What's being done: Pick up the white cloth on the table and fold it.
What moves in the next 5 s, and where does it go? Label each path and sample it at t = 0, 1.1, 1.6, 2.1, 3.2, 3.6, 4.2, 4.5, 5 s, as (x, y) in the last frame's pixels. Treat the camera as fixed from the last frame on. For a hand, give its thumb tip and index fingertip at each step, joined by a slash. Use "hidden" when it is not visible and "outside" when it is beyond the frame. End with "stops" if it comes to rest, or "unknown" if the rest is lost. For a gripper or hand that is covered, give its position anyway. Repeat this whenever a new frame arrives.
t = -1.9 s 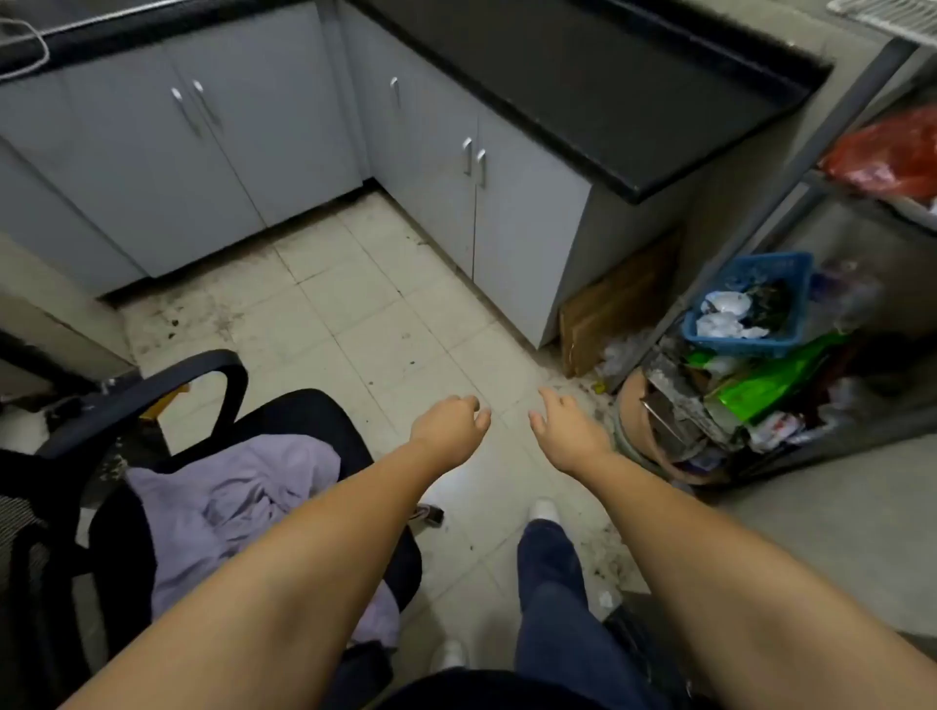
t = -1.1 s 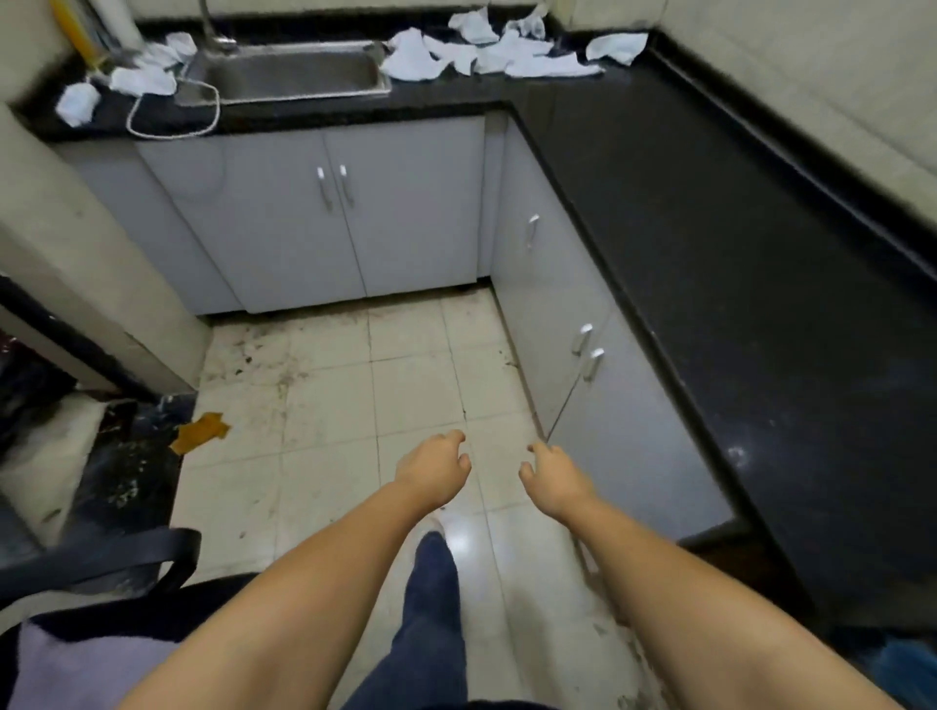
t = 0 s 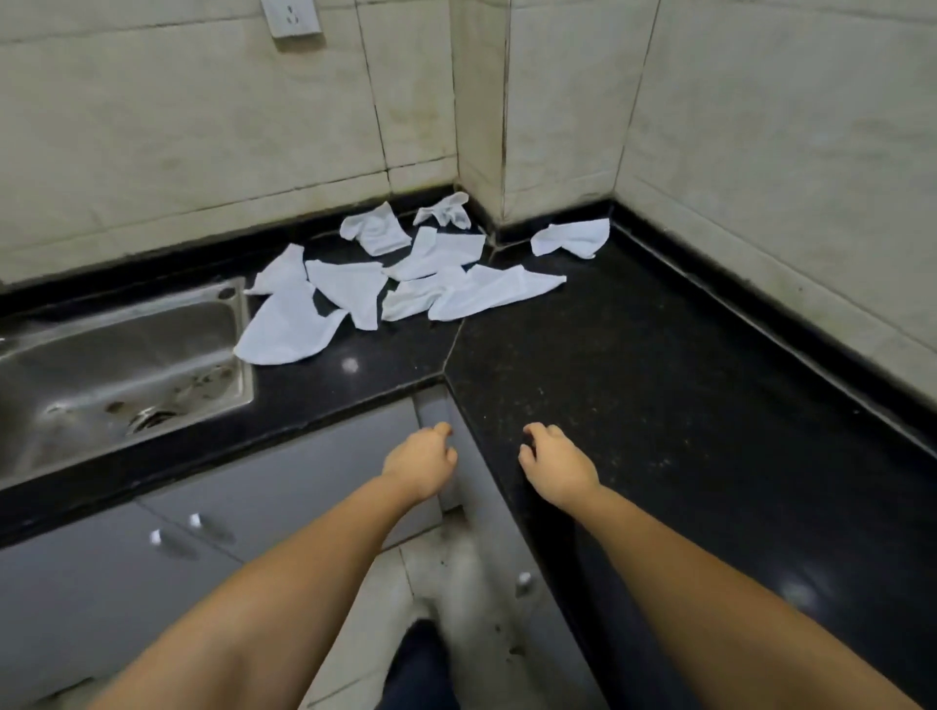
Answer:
white cloth: (492, 290) (475, 279) (582, 230) (558, 376) (560, 399) (577, 327) (546, 385) (556, 380) (558, 388)
left hand: (449, 444)/(449, 429) (438, 275)/(434, 278) (536, 181)/(536, 187) (507, 352)/(508, 355) (508, 374)/(498, 359) (547, 289)/(542, 288) (509, 399)/(511, 398) (541, 345)/(541, 346) (540, 344)/(530, 341)
right hand: (523, 441)/(525, 427) (483, 275)/(489, 272) (666, 193)/(662, 198) (624, 406)/(618, 405) (533, 349)/(540, 346) (599, 284)/(593, 280) (557, 427)/(554, 421) (588, 362)/(588, 365) (593, 372)/(614, 381)

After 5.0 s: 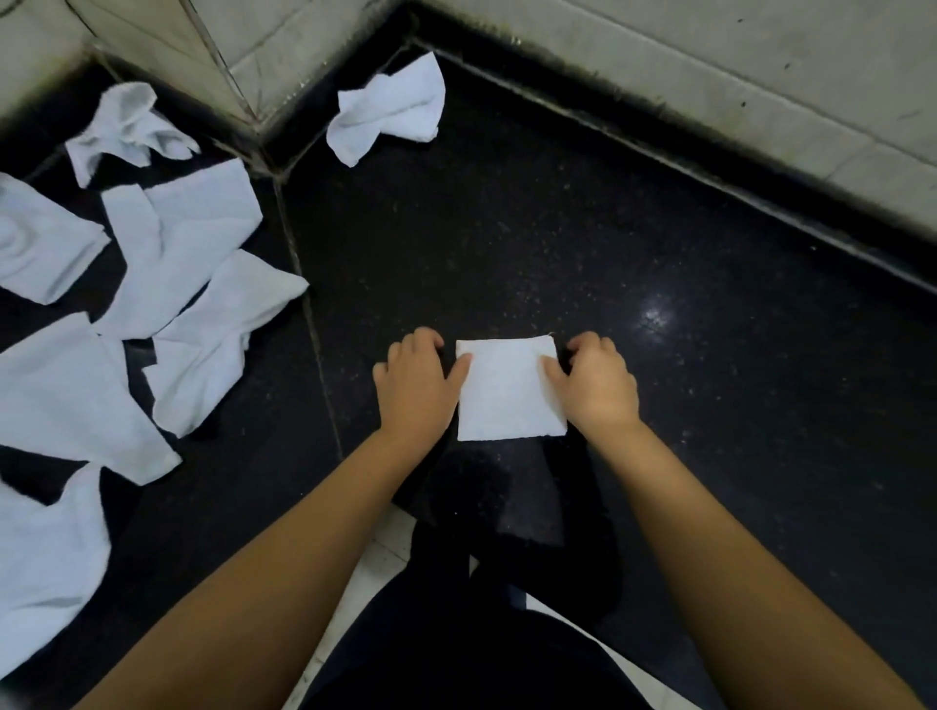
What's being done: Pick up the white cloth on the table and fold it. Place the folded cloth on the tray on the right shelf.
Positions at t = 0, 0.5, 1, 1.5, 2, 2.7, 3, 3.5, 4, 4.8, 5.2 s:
white cloth: (508, 388) (560, 410) (821, 668) outside outside hidden hidden hidden hidden hidden hidden
left hand: (461, 347)/(438, 342) (514, 377)/(508, 367) (746, 565)/(755, 559) outside outside unknown
right hand: (549, 353)/(572, 343) (589, 386)/(592, 378) (844, 645)/(847, 634) outside unknown

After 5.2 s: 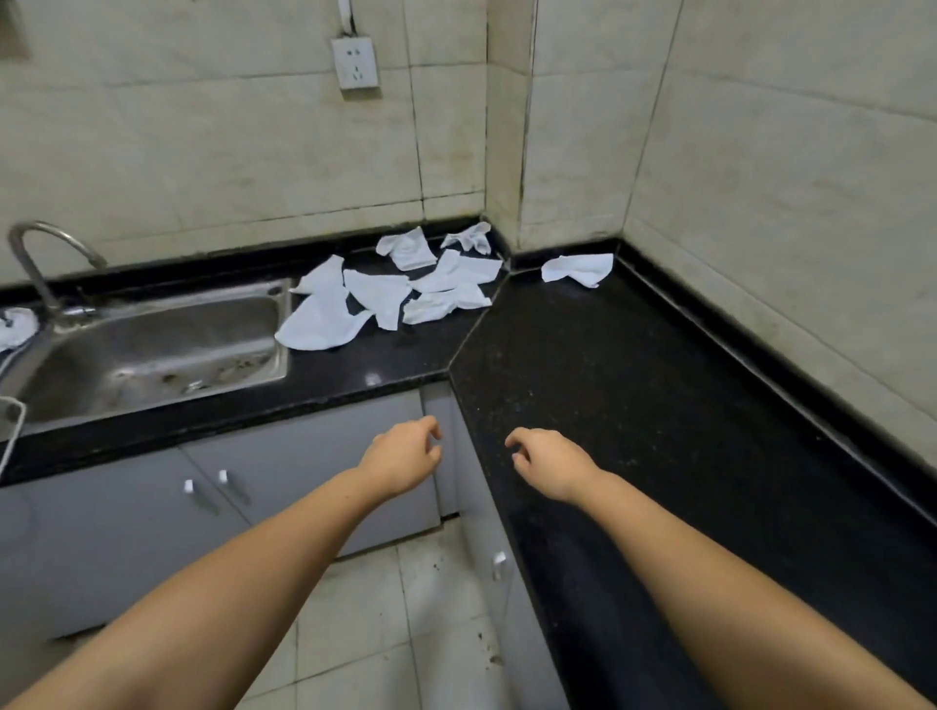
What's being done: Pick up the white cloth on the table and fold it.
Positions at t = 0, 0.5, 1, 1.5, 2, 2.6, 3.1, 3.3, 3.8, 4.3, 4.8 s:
white cloth: (444, 303) (444, 303) (446, 304) (446, 283) (554, 237) (540, 377) (541, 378) (536, 376) (539, 352) (551, 308) (537, 367)
left hand: (436, 441)/(436, 436) (437, 341)/(440, 342) (426, 308)/(420, 306) (420, 264)/(417, 278) (509, 212)/(513, 223) (499, 346)/(493, 359) (513, 343)/(505, 337) (499, 357)/(487, 343) (508, 325)/(509, 322) (531, 313)/(529, 318) (522, 344)/(519, 349)
right hand: (514, 451)/(506, 441) (495, 347)/(492, 348) (466, 296)/(473, 290) (485, 282)/(481, 286) (613, 228)/(612, 220) (594, 386)/(588, 393) (592, 368)/(604, 354) (525, 336)/(532, 330) (539, 311)/(537, 308) (576, 320)/(572, 311) (562, 362)/(560, 365)

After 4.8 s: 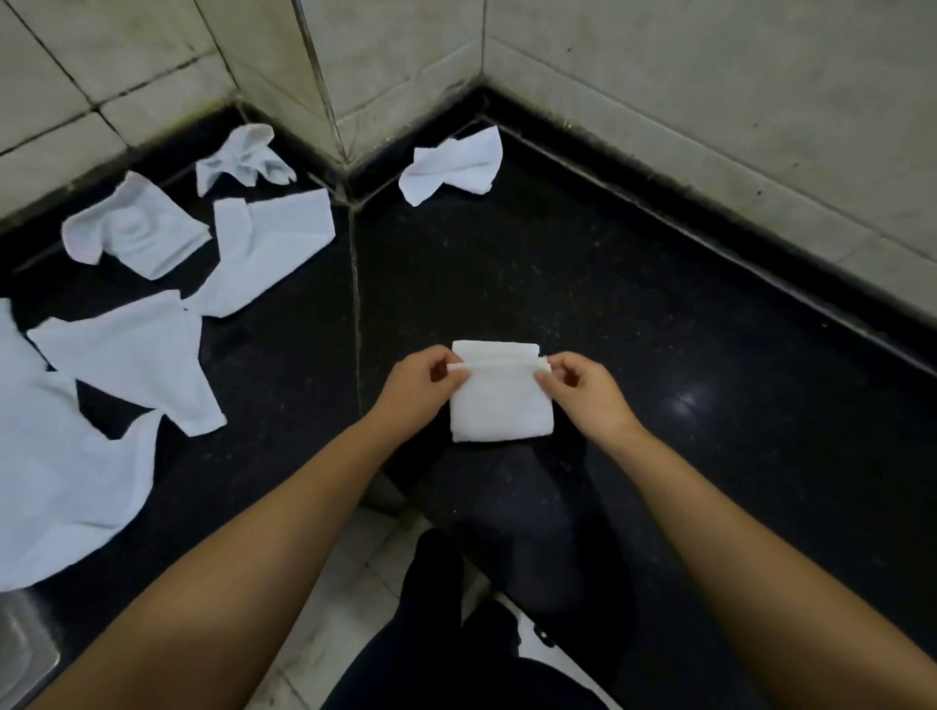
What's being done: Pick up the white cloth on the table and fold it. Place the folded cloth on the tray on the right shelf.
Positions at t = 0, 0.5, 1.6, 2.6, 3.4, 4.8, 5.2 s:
white cloth: (501, 392) (496, 382) outside hidden hidden hidden hidden
left hand: (464, 369)/(462, 376) (458, 343)/(438, 333) (747, 684)/(754, 694) unknown
right hand: (538, 373)/(535, 377) (533, 348)/(551, 343) outside unknown

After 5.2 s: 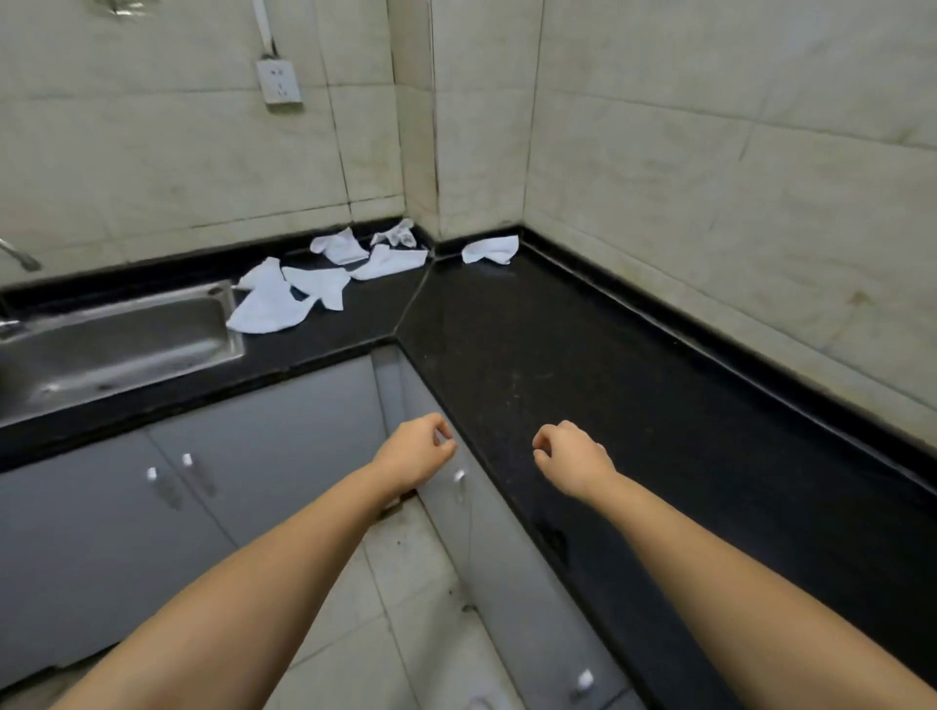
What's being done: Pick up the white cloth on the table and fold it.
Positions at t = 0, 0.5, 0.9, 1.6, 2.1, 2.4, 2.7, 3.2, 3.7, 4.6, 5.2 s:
white cloth: (490, 250) (490, 250) (490, 250) (494, 227) (493, 270) (474, 329) (478, 327) (475, 335) (470, 324) (453, 326) (459, 331)
left hand: (452, 440)/(450, 442) (449, 319)/(447, 320) (460, 254)/(457, 257) (473, 218)/(475, 222) (464, 275)/(463, 278) (436, 338)/(435, 338) (447, 311)/(446, 314) (447, 316)/(438, 309) (445, 322)/(441, 321) (435, 342)/(434, 345) (447, 310)/(440, 309)
right hand: (536, 448)/(535, 446) (509, 320)/(510, 324) (500, 261)/(502, 264) (528, 217)/(530, 223) (532, 288)/(526, 285) (508, 366)/(503, 365) (525, 330)/(523, 331) (509, 320)/(514, 311) (454, 294)/(455, 296) (469, 344)/(467, 339) (481, 318)/(492, 316)

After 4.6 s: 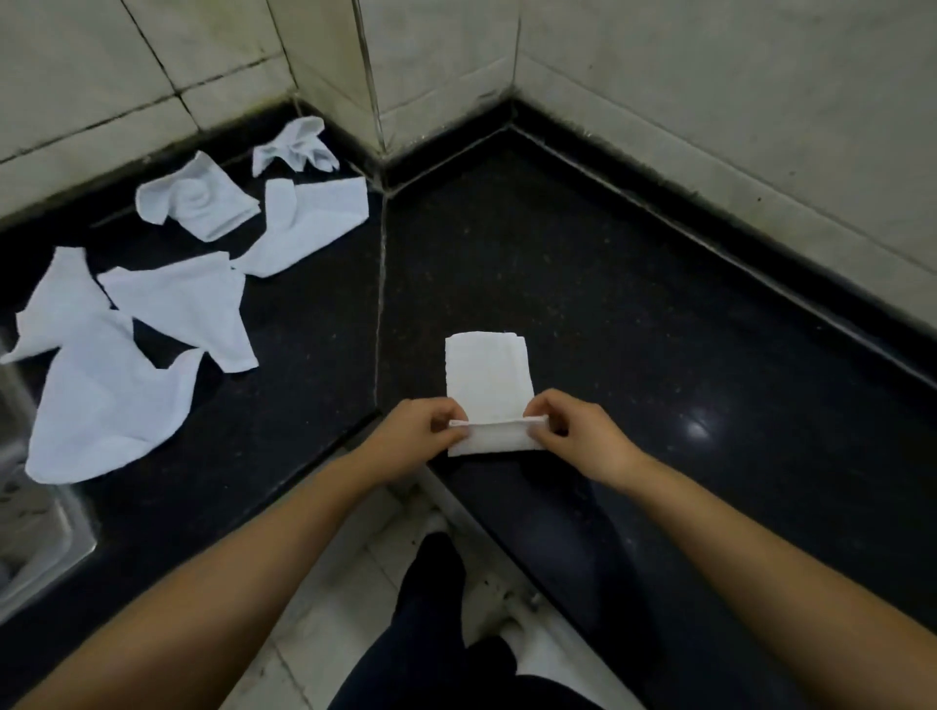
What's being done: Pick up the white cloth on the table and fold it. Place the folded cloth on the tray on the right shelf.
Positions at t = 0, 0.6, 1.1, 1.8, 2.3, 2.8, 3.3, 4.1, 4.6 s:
white cloth: (490, 392) (484, 367) (484, 369) (486, 375) (493, 370) (640, 479) outside hidden hidden
left hand: (465, 431)/(464, 435) (453, 331)/(440, 331) (459, 355)/(435, 352) (459, 357)/(436, 356) (472, 357)/(463, 356) (602, 456)/(605, 460) outside unknown
right hand: (532, 431)/(527, 424) (515, 336)/(527, 321) (513, 373)/(529, 396) (530, 377)/(542, 398) (521, 362)/(532, 360) (676, 464)/(672, 463) outside unknown

